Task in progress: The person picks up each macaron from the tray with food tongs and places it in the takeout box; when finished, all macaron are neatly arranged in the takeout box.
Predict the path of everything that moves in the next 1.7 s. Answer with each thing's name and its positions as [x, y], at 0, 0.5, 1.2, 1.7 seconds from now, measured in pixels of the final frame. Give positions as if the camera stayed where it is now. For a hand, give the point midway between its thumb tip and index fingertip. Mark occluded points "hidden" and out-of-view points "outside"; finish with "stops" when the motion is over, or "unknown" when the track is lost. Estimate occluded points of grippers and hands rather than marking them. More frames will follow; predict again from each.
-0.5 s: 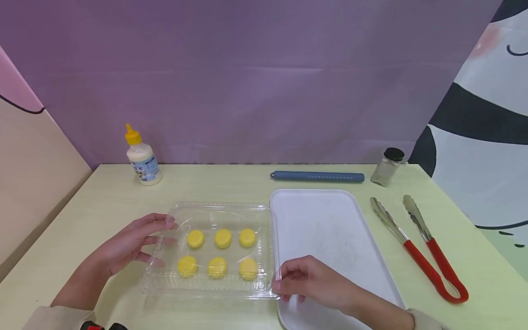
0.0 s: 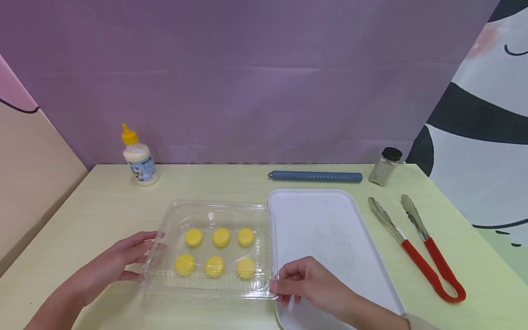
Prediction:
left hand: [171, 235] [163, 263] [160, 276] [160, 277]

